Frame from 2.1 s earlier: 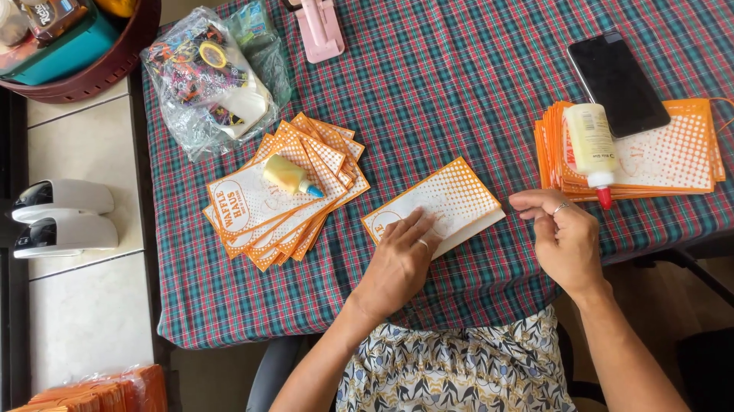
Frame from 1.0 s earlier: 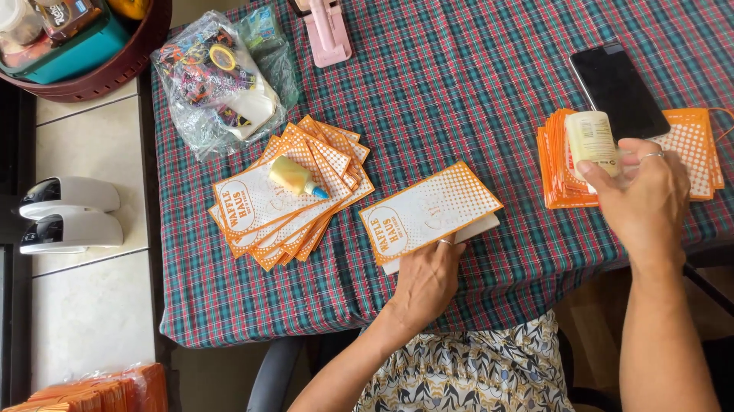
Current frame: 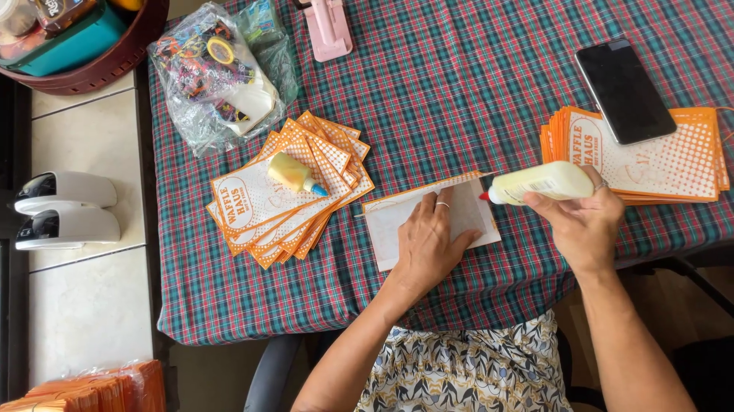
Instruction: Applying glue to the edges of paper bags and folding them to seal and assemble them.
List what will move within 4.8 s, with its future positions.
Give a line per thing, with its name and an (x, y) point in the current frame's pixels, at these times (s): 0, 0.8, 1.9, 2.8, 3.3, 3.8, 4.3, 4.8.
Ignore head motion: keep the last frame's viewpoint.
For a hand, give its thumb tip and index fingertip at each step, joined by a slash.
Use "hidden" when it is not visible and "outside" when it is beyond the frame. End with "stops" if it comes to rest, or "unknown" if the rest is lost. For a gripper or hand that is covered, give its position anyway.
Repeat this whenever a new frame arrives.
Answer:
large glue bottle with red tip: (542, 184) (564, 218) (539, 208) (598, 158) stops
orange and white paper bag: (431, 222) (431, 223) (425, 206) (432, 214) (435, 224) (431, 221) stops
left hand: (477, 231)/(444, 195) (478, 232)/(445, 187) (446, 213)/(454, 202) (448, 234)/(459, 214) (441, 315)/(443, 308) (397, 275)/(407, 260) (394, 269)/(402, 253) (401, 271)/(402, 254)
right hand: (529, 197)/(546, 179) (550, 232)/(563, 202) (537, 219)/(556, 183) (489, 191)/(471, 163) (528, 212)/(499, 209) (493, 251)/(487, 240) stops

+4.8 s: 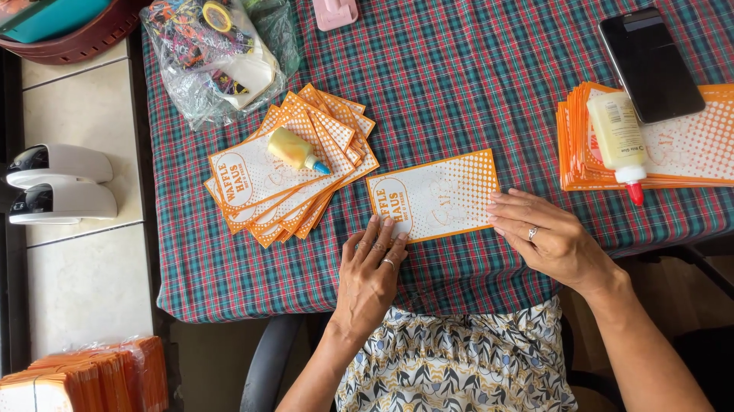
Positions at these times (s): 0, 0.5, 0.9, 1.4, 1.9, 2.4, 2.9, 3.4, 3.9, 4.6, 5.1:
large glue bottle with red tip: (618, 136) (618, 136) (618, 136) (618, 136) (618, 136) (618, 136) (618, 136) (618, 136) (618, 136) outside outside
small glue bottle with blue tip: (295, 150) (295, 150) (295, 150) (295, 150) (295, 150) (295, 150) (295, 150) (338, 88) (328, 158) stops
orange and white paper bag: (434, 198) (436, 197) (434, 202) (436, 199) (437, 203) (402, 243) (274, 145) (283, 161) (285, 180) stops
left hand: (403, 251)/(405, 234) (408, 256)/(404, 234) (468, 194)/(469, 171) (365, 216)/(363, 178) (488, 269)/(438, 188) (371, 237)/(395, 226) (277, 179)/(267, 160) (325, 187)/(298, 159) (356, 185)/(351, 174) (579, 178)/(589, 164) (573, 153)/(584, 166)
right hand: (496, 232)/(490, 218) (500, 227)/(482, 162) (499, 226)/(480, 158) (497, 225)/(479, 154) (567, 171)/(586, 129) (573, 173)/(596, 139) (349, 173)/(344, 163) (360, 124)/(369, 121) (468, 136)/(479, 122) (733, 169)/outside outside

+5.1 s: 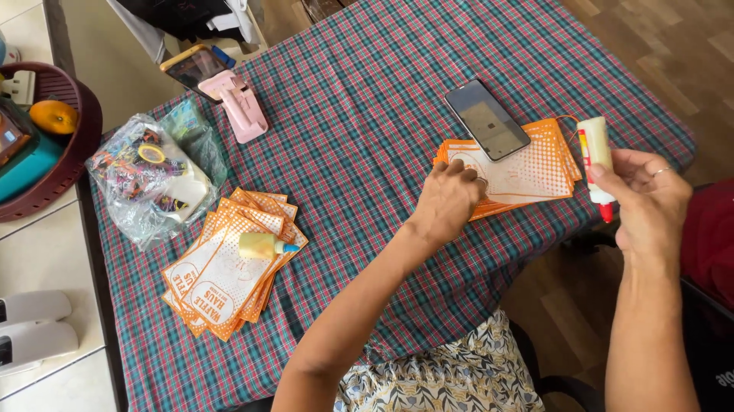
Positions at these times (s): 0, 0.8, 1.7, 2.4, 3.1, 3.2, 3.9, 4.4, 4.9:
large glue bottle with red tip: (596, 159) (485, 172) (486, 175) (505, 172) (473, 201) (472, 200) (499, 244) (451, 268) (394, 276)
orange and white paper bag: (508, 169) (392, 248) (389, 244) (385, 241) (388, 248) (388, 248) (387, 248) (378, 253) (379, 246)
left hand: (458, 192)/(467, 201) (366, 287)/(363, 283) (401, 292)/(407, 297) (422, 250)/(407, 215) (433, 259)/(407, 214) (432, 259)/(406, 213) (433, 261)/(407, 214) (394, 236)/(413, 232) (390, 221)/(406, 245)
right hand: (591, 166)/(613, 153) (489, 192)/(507, 172) (461, 253)/(452, 257) (495, 194)/(507, 164) (459, 212)/(473, 198) (457, 210)/(472, 197) (488, 258)/(500, 237) (443, 282)/(453, 268) (389, 293)/(394, 269)

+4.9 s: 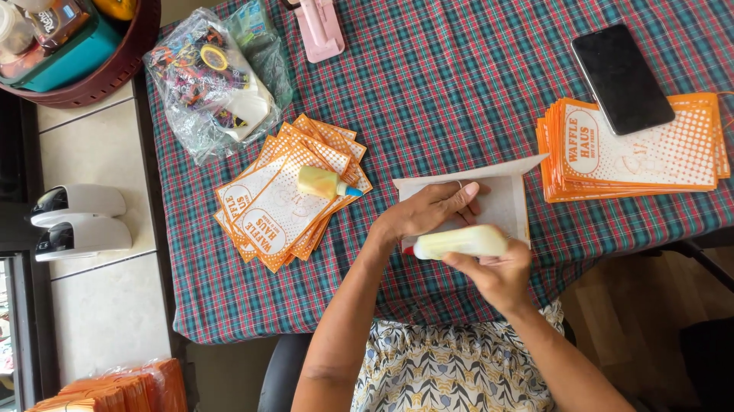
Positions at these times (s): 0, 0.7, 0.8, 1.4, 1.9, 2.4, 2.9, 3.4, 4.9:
large glue bottle with red tip: (461, 243) (608, 152) (608, 145) stops
orange and white paper bag: (464, 208) (467, 214) (465, 214) (464, 213) (465, 210) (466, 211) (462, 210) (466, 210) (337, 209)
left hand: (478, 182)/(483, 212) (444, 264)/(447, 265) (433, 258)/(438, 249) (426, 252)/(434, 235) (428, 249)/(432, 231) (437, 249)/(428, 228) (498, 213)/(499, 175) (440, 207)/(400, 172) (291, 244)/(303, 209)
right hand: (449, 258)/(462, 235) (617, 160)/(631, 150) (570, 196)/(567, 199) (521, 250)/(512, 239) (517, 250)/(512, 237) (516, 250)/(520, 184) (523, 249)/(517, 185) (516, 269)/(521, 182) (565, 179)/(577, 157)

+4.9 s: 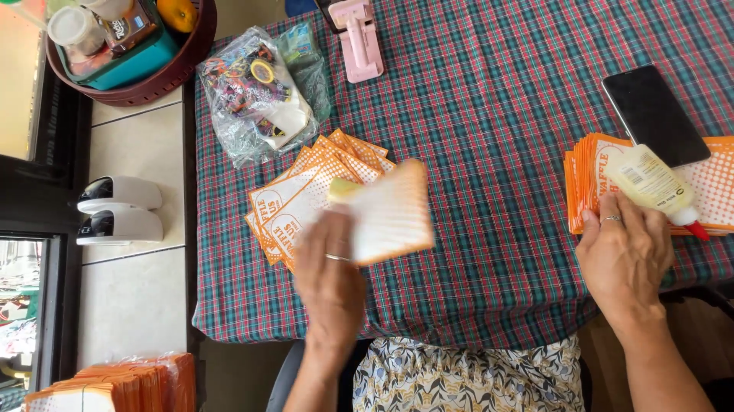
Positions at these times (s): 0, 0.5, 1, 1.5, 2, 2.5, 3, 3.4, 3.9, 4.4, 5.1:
large glue bottle with red tip: (648, 183) (648, 183) (648, 183) (648, 183) (648, 183) (648, 183) (648, 183) (648, 183) (648, 183) (648, 183) (664, 185)
small glue bottle with blue tip: (343, 189) (343, 189) (365, 182) (323, 190) stops
orange and white paper bag: (373, 221) (307, 204) stops
orange and white paper bag: (684, 183) (684, 183) (684, 183) (666, 193) (533, 217) (489, 222) (488, 222) (489, 221) (486, 223) (484, 224) (481, 223)
left hand: (328, 249)/(344, 217) (365, 212)/(365, 182) (371, 194)/(380, 180) (368, 197)/(378, 173) (405, 202)/(413, 184) (497, 269)/(492, 242) (479, 228)/(476, 231) (555, 289)/(540, 284) (520, 234)/(527, 215) (515, 232)/(516, 221) (519, 234)/(507, 199)
right hand: (593, 213)/(608, 193) (591, 210)/(597, 195) (589, 210)/(600, 194) (612, 201)/(609, 192) (490, 259)/(478, 254) (578, 240)/(569, 225) (581, 247)/(556, 238) (553, 250)/(522, 221) (567, 252)/(546, 237) (555, 250)/(550, 242) (618, 201)/(636, 172)

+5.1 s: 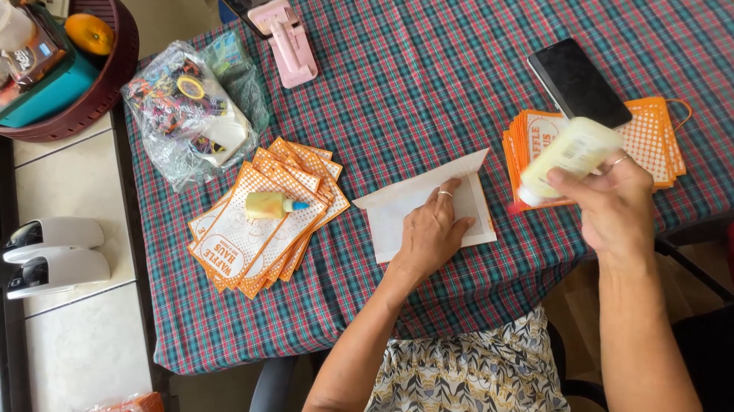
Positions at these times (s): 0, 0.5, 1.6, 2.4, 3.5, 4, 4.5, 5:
large glue bottle with red tip: (570, 159) (535, 181) (566, 221) (530, 167) (554, 217) (512, 238) (430, 252) (578, 165)
left hand: (469, 219)/(453, 187) (480, 233)/(455, 179) (480, 234)/(456, 179) (482, 234)/(457, 179) (483, 235)/(457, 180) (456, 210)/(449, 222) (450, 201)/(465, 191) (482, 291)/(484, 290)
right hand: (548, 176)/(563, 146) (523, 188)/(543, 173) (591, 277)/(646, 245) (518, 182)/(545, 161) (546, 229)/(566, 201) (506, 248)/(521, 236) (429, 264)/(442, 249) (587, 157)/(608, 147)

